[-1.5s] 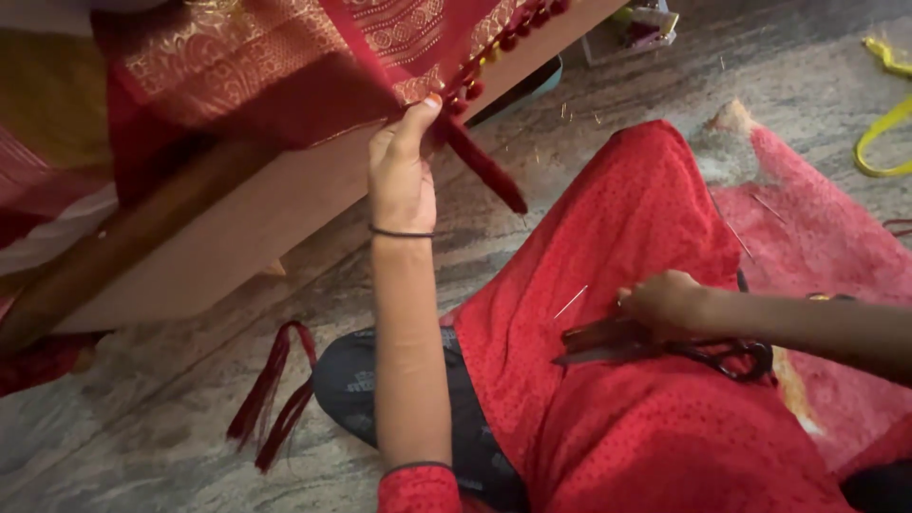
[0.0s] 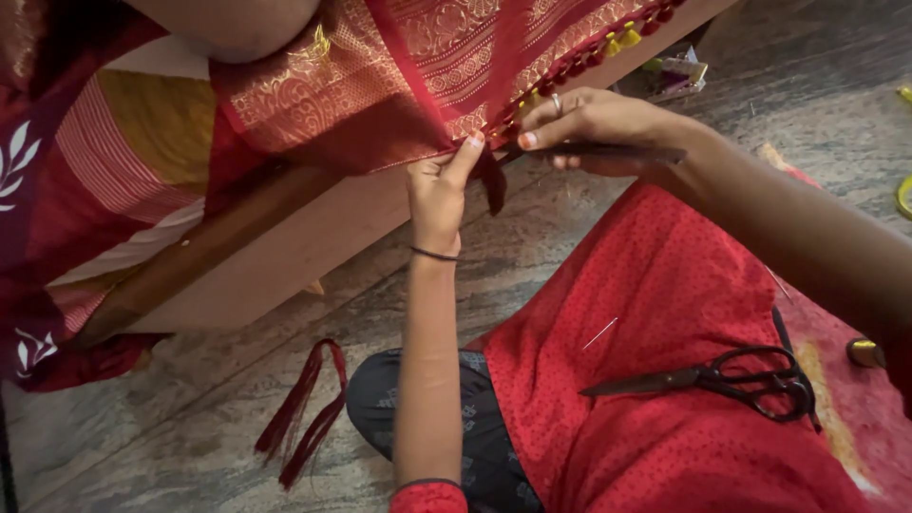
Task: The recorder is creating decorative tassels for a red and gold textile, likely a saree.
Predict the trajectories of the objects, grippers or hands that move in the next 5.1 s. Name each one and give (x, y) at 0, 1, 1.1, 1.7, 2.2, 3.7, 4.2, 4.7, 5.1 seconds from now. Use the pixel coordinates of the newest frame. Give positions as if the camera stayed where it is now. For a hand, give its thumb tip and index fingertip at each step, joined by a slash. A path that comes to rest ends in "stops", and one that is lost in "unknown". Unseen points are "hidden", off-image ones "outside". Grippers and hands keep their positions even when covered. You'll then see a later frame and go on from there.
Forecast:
dark comb: (606, 151) (638, 292) stops
dark red thread tassel: (492, 178) (487, 191) (492, 208) (503, 197) (497, 205) (506, 189) (503, 195) stops
thin gold thread: hidden hidden hidden hidden hidden (795, 397) (639, 269) (544, 192) (491, 148)
left hand: (474, 142)/(485, 142) (476, 163)/(474, 152) (466, 165)/(466, 149) (481, 158)/(482, 158) (485, 161)/(482, 159) (483, 148)/(482, 146) (483, 148)/(479, 148) (480, 147)/(475, 146) (482, 152)/(495, 146)
right hand: (529, 141)/(515, 142) (481, 158)/(478, 169) (487, 169)/(480, 173) (522, 122)/(512, 104) (354, 24)/(361, 15) (830, 291)/(814, 319) outside (703, 332)/(686, 344) (502, 142)/(497, 140)

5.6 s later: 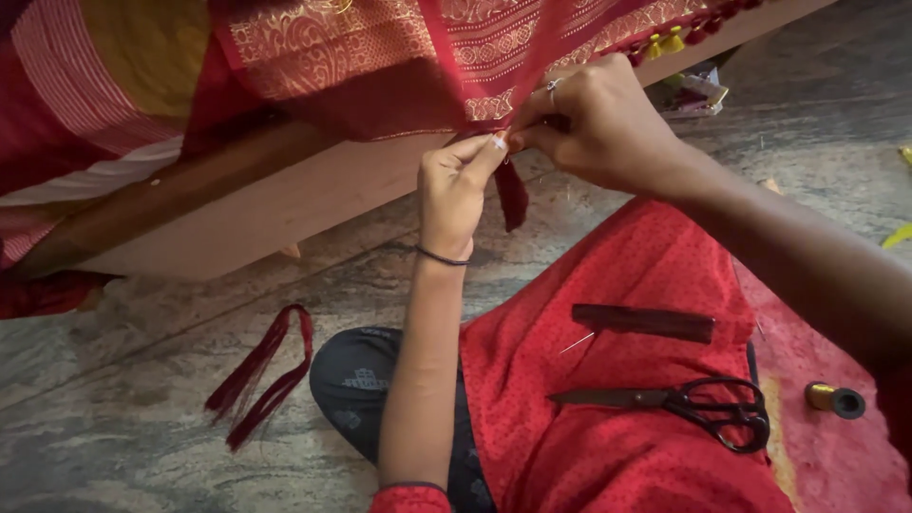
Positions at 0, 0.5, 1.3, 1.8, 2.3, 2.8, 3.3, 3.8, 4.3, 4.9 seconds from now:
thin gold thread: (504, 137) (499, 138) (492, 140) (489, 146) (487, 151) (487, 147) (487, 141) (519, 131) (497, 144) (501, 132)
left hand: (499, 140)/(509, 140) (497, 152)/(493, 150) (489, 151)/(501, 147) (489, 151)/(484, 144) (485, 161)/(494, 158) (477, 159)/(475, 159) (481, 156)/(476, 149) (483, 160)/(489, 152) stops
right hand: (521, 137)/(516, 123) (485, 109)/(482, 99) (508, 152)/(501, 138) (474, 135)/(471, 125) (503, 161)/(491, 144) (445, 144)/(437, 138) (513, 151)/(502, 137) (565, 112)/(557, 106) (523, 154)/(511, 143) (552, 147)/(514, 136)

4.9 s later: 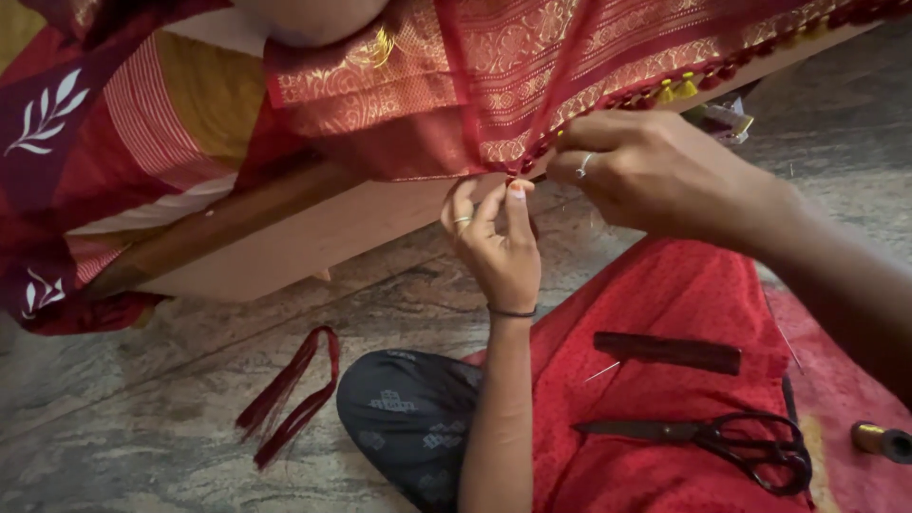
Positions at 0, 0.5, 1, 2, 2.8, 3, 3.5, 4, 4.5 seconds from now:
thin gold thread: (533, 165) (525, 170) (519, 175) hidden (530, 176) (535, 182) (534, 177) (532, 182) (531, 187)
left hand: (516, 190)/(522, 187) (518, 188)/(511, 183) (518, 190)/(524, 185) (513, 184)/(515, 178) (537, 188)/(524, 183) (534, 184)/(524, 186) (530, 181)/(527, 191) (537, 194)/(533, 171) (519, 177)/(525, 176)
right hand: (583, 180)/(546, 170) (472, 177)/(481, 162) (533, 187)/(526, 175) (489, 177)/(496, 160) (555, 193)/(538, 177) (559, 185)/(546, 172) (547, 171)/(541, 169) (543, 167)/(539, 171) (543, 191)/(547, 189)

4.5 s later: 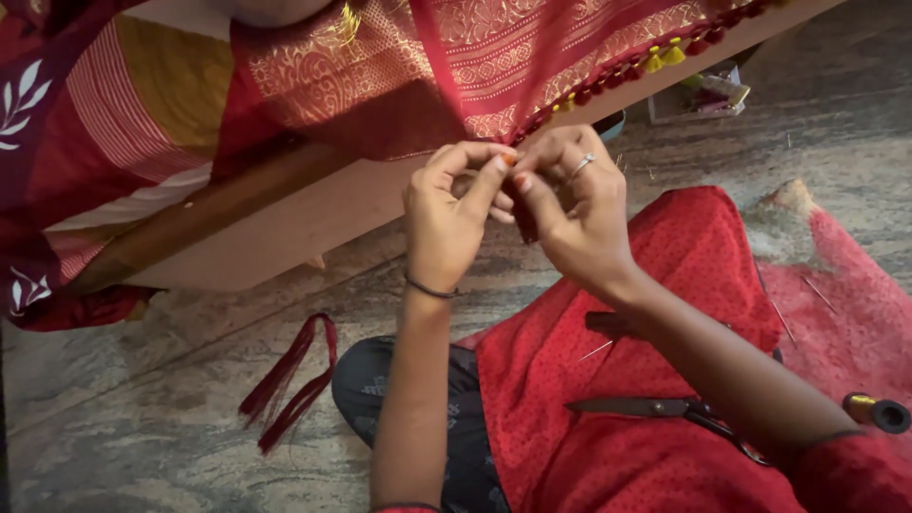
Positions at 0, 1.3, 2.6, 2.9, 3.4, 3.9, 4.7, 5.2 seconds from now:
dark red thread tassel: (523, 211) (519, 207) (525, 196) (531, 197) (544, 219) (534, 209) (543, 199) (543, 199)
thin gold thread: (510, 167) (517, 158) (514, 159) (516, 153) (527, 126) (534, 134) (517, 155) (514, 159)
left hand: (498, 157)/(504, 156) (499, 154)/(498, 156) (503, 155)/(502, 149) (495, 153)/(491, 152) (508, 142)/(537, 151) (539, 142)/(522, 163) (510, 169)/(507, 160) (506, 178)/(509, 174)
right hand: (523, 171)/(527, 168) (533, 166)/(534, 166) (525, 167)/(527, 155) (536, 161)/(540, 158) (550, 118)/(550, 112) (543, 138)/(553, 124) (538, 177)/(546, 170) (669, 387)/(659, 382)

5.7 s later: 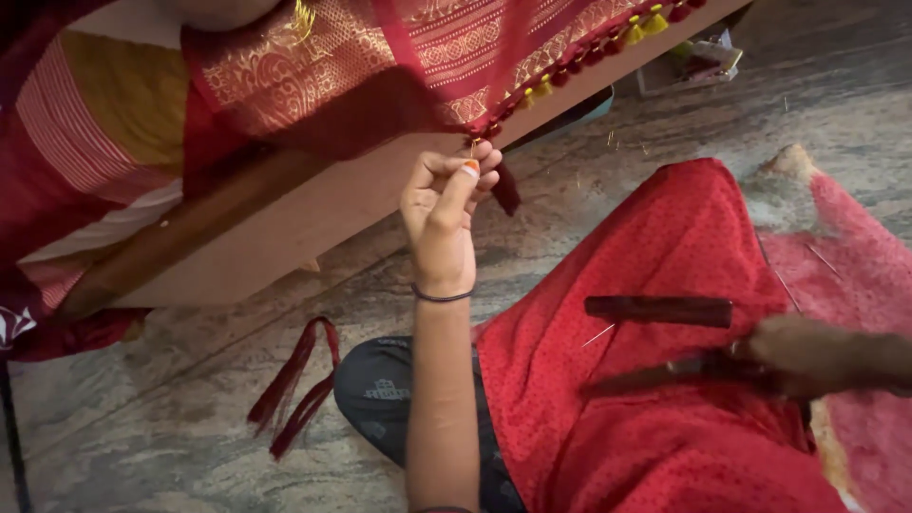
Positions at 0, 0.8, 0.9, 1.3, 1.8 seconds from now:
black-handled scissors: (698, 368) (641, 228) (643, 229) (661, 223) (694, 192)
left hand: (463, 166)/(459, 166) (457, 165)/(450, 170) (458, 165)/(450, 170) (447, 146)/(431, 129) (480, 144)/(482, 136)
right hand: (754, 384)/(736, 369) (682, 281)/(705, 284) (682, 279)/(705, 286) (703, 267)/(725, 273) (735, 241)/(759, 240)

